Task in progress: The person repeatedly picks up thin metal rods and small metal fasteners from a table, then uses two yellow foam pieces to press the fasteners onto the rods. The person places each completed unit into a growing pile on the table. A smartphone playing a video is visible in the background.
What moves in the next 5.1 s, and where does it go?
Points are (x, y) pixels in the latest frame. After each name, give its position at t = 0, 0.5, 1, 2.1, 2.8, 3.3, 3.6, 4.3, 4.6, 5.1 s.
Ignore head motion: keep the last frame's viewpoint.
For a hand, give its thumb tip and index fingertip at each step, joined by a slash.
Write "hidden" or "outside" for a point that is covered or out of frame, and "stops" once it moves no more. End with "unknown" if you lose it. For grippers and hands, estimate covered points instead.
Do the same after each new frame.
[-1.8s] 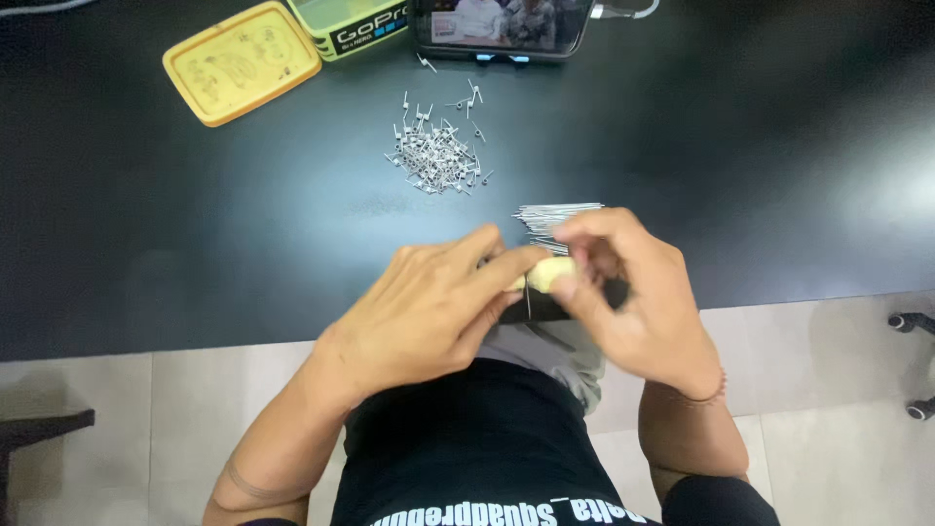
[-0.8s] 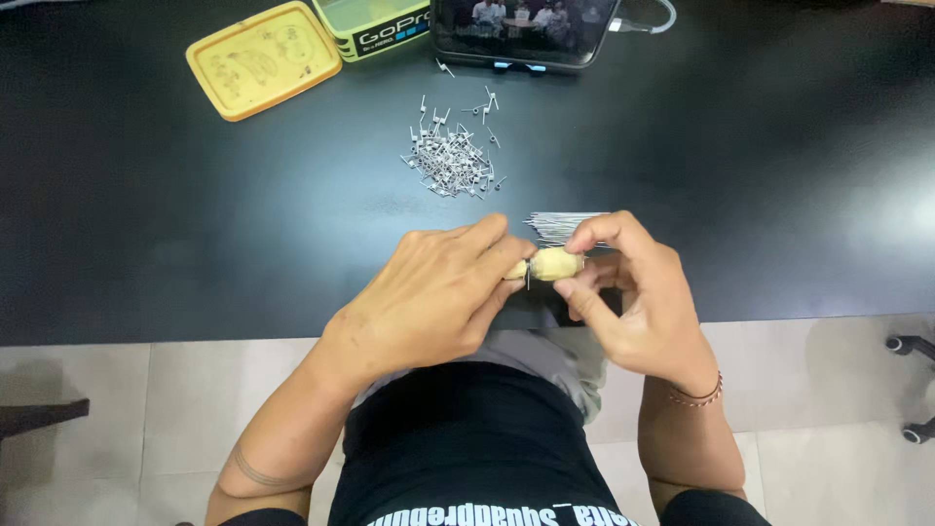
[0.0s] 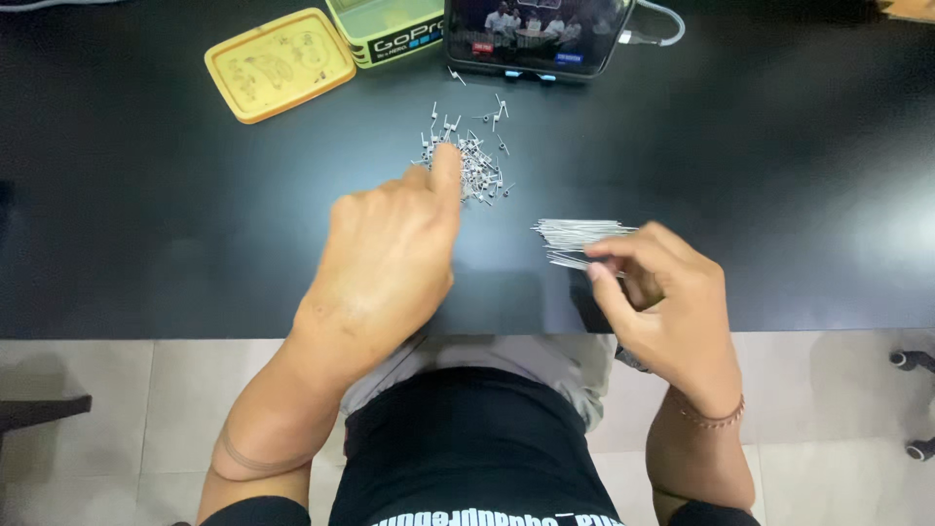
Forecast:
black-handled coiling rod with yellow tape: (473, 241) (440, 218) (498, 315) (509, 287) (527, 293) (539, 292) (547, 291) (531, 274) (539, 275) (532, 276)
yellow-wrapped winding cap: (631, 285) (640, 287) (670, 323) (605, 270) (580, 288) (580, 288) (585, 287) (575, 269) stops
thin metal wire: hidden (582, 264) (586, 308) (544, 294) (553, 293) (553, 304) (560, 292) (550, 277) (557, 268) (551, 269)
left hand: (396, 238)/(432, 196) (453, 231)/(444, 202) (508, 330)/(516, 308) (515, 300)/(534, 280) (539, 306)/(542, 285) (539, 298)/(555, 277) (538, 297)/(578, 268) (535, 284)/(534, 261) (541, 279)/(531, 270) (535, 286)/(524, 271)
right hand: (601, 266)/(586, 255) (611, 271)/(608, 276) (604, 294)/(592, 288) (614, 301)/(586, 294) (583, 303)/(593, 270) (585, 309)/(599, 284) (615, 251)/(599, 311) (581, 281)/(589, 256) (596, 255)/(588, 277) (589, 276)/(580, 260)

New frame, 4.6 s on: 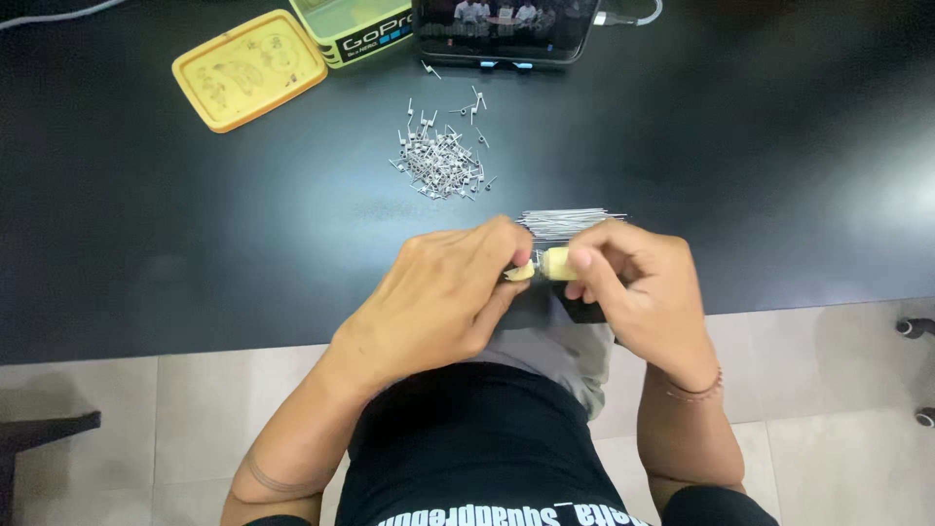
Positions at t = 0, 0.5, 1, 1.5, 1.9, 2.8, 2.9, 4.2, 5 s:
black-handled coiling rod with yellow tape: (519, 272) (511, 274) (507, 275) (500, 275) (502, 274) (512, 277) (506, 276) stops
left hand: (522, 276)/(509, 267) (515, 284)/(503, 269) (512, 296)/(516, 256) (512, 300)/(531, 239) (523, 294)/(524, 227) (516, 279)/(534, 239) (520, 289)/(526, 228) (514, 287)/(510, 230) (513, 300)/(510, 241)
right hand: (577, 248)/(571, 270) (570, 270)/(561, 254) (571, 277)/(566, 244) (574, 278)/(570, 249) (564, 282)/(565, 258) (566, 263)/(561, 260) (564, 282)/(562, 247) (559, 276)/(557, 243) (578, 271)/(576, 238)

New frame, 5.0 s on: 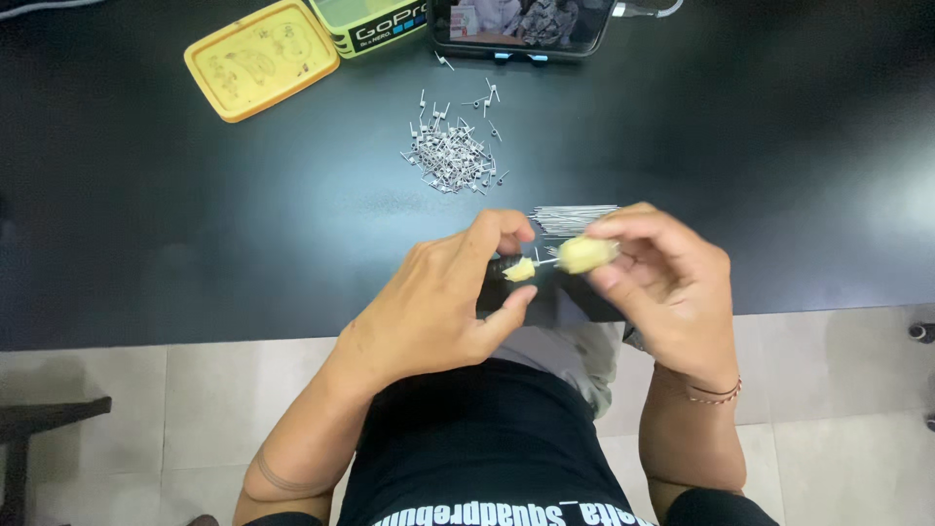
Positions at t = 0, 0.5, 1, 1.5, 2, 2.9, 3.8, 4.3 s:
black-handled coiling rod with yellow tape: (513, 270) (414, 180) (450, 281) (516, 348) (515, 330) (514, 284) (519, 281) (507, 274)
yellow-wrapped winding cap: (586, 254) (639, 283) (665, 289) (643, 342) (614, 316) (568, 276) (565, 274) (555, 268)
thin metal wire: (538, 260) (465, 222) (402, 188) stops
thin metal wire: hidden (578, 257) (590, 256) (544, 355) (544, 336) (547, 295) (532, 297) (523, 289)
left hand: (525, 296)/(523, 236) (455, 205)/(407, 158) (472, 300)/(473, 252) (531, 354)/(537, 340) (528, 342)/(541, 319) (532, 293)/(533, 274) (510, 288)/(537, 262) (509, 287)/(511, 259)
right hand: (592, 268)/(592, 234) (599, 272)/(598, 255) (621, 263)/(618, 270) (568, 317)/(561, 332) (579, 307)/(563, 319) (577, 283)/(589, 268) (567, 292)/(580, 263) (559, 283)/(574, 259)

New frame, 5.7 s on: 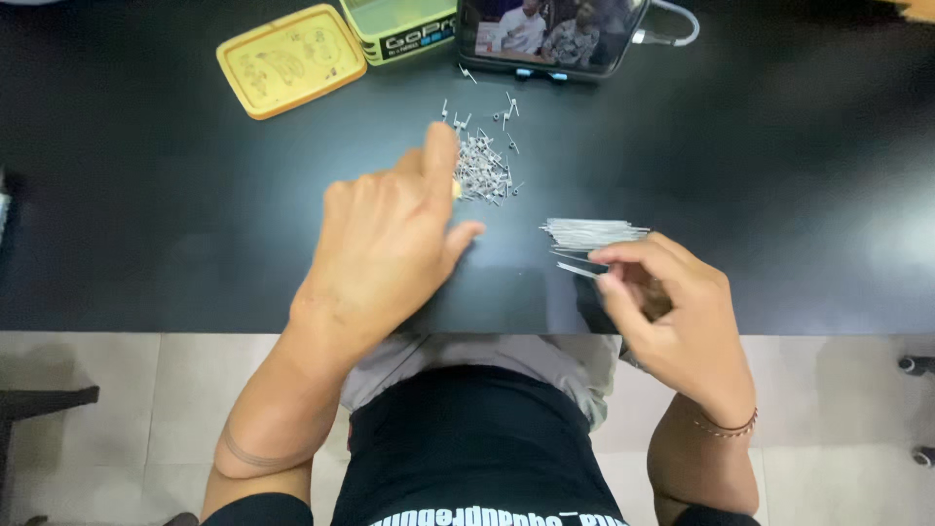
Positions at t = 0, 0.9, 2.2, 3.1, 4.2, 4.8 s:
black-handled coiling rod with yellow tape: (456, 188) (451, 265) (517, 302) (522, 286) (527, 280) (532, 277)
yellow-wrapped winding cap: (652, 294) (675, 295) (643, 331) (574, 279) stops
thin metal wire: (577, 257) (610, 257) (543, 308) (554, 301) (546, 304) (551, 271)
left hand: (476, 235)/(436, 149) (479, 279)/(464, 245) (526, 320)/(550, 295) (536, 298)/(542, 276) (533, 294)/(528, 270) (535, 287)/(531, 268)
right hand: (608, 276)/(592, 266) (635, 268)/(630, 272) (568, 320)/(563, 310) (584, 295)/(592, 272) (571, 296)/(580, 266) (580, 271)/(587, 277)

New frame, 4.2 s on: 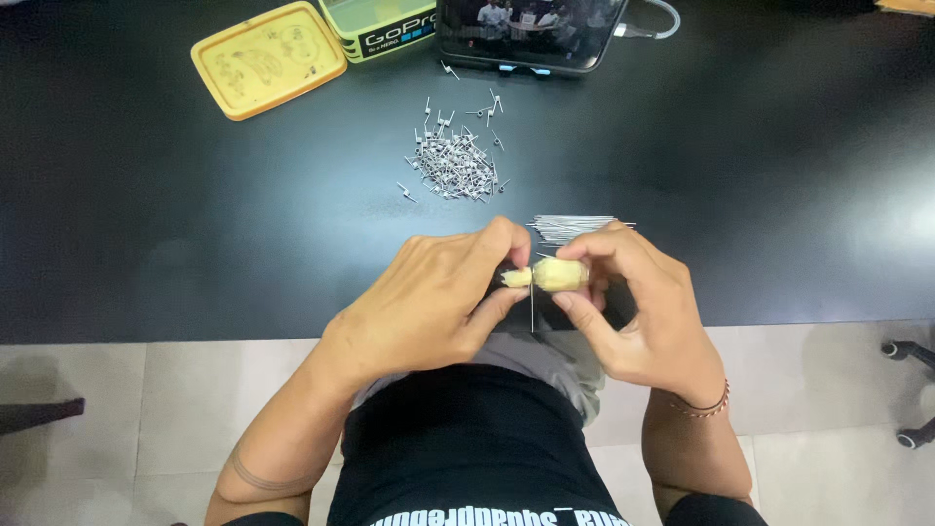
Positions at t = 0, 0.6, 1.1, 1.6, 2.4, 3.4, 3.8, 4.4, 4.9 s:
black-handled coiling rod with yellow tape: (513, 278) (517, 275) (519, 269) (503, 263) (472, 278) (514, 315) (502, 293) (514, 289) (532, 287)
yellow-wrapped winding cap: (561, 275) (561, 270) (560, 263) (592, 253) (663, 293) (637, 340) (604, 272) (566, 282) (574, 280)
thin metal wire: (532, 301) (536, 268) (536, 260) (531, 258) hidden hidden hidden hidden hidden
thin metal wire: hidden hidden hidden hidden (599, 255) (536, 331) (540, 298) (546, 304) (541, 295)
left hand: (519, 291)/(513, 267) (521, 284)/(515, 265) (509, 274)/(517, 259) (510, 293)/(501, 251) (501, 302)/(485, 263) (528, 329)/(543, 310) (521, 308)/(526, 288) (530, 301)/(536, 278) (526, 295)/(557, 259)
right hand: (557, 292)/(565, 261) (565, 266)/(573, 273) (580, 247)/(575, 277) (606, 258)/(600, 242) (621, 272)/(614, 263) (574, 317)/(562, 323) (612, 290)/(612, 287) (581, 288)/(581, 276) (567, 285)/(574, 245)

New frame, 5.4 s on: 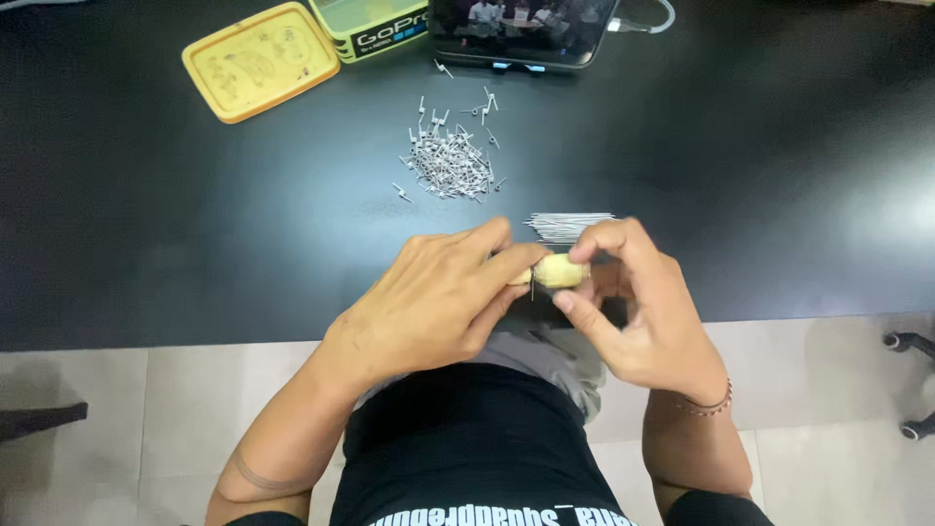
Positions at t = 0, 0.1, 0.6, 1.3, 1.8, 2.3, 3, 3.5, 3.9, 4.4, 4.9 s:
black-handled coiling rod with yellow tape: (520, 276) (515, 275) (514, 269) (426, 187) (450, 259) (516, 346) (499, 284) (513, 286) (523, 293) (525, 285) (525, 276)
yellow-wrapped winding cap: (561, 270) (561, 269) (558, 263) (646, 286) (658, 287) (641, 334) (598, 296) (565, 278) (572, 287) (567, 280) (567, 273)
thin metal wire: hidden hidden hidden (571, 261) (578, 251) (540, 352) (538, 292) (542, 296) (546, 261) (544, 259) (541, 272)
left hand: (518, 285)/(536, 264) (516, 287)/(514, 265) (514, 281)/(513, 258) (455, 237)/(400, 161) (494, 289)/(465, 235) (526, 353)/(527, 338) (505, 297)/(524, 273) (527, 299)/(536, 278) (529, 308)/(525, 277) (530, 290)/(527, 277) (512, 290)/(555, 258)
right hand: (558, 294)/(578, 263) (561, 280)/(571, 259) (567, 264)/(569, 258) (611, 271)/(598, 264) (615, 269)/(610, 270) (572, 304)/(558, 323) (597, 314)/(562, 292) (578, 289)/(586, 271) (585, 268)/(599, 302) (585, 262)/(589, 295) (590, 236)/(596, 309)

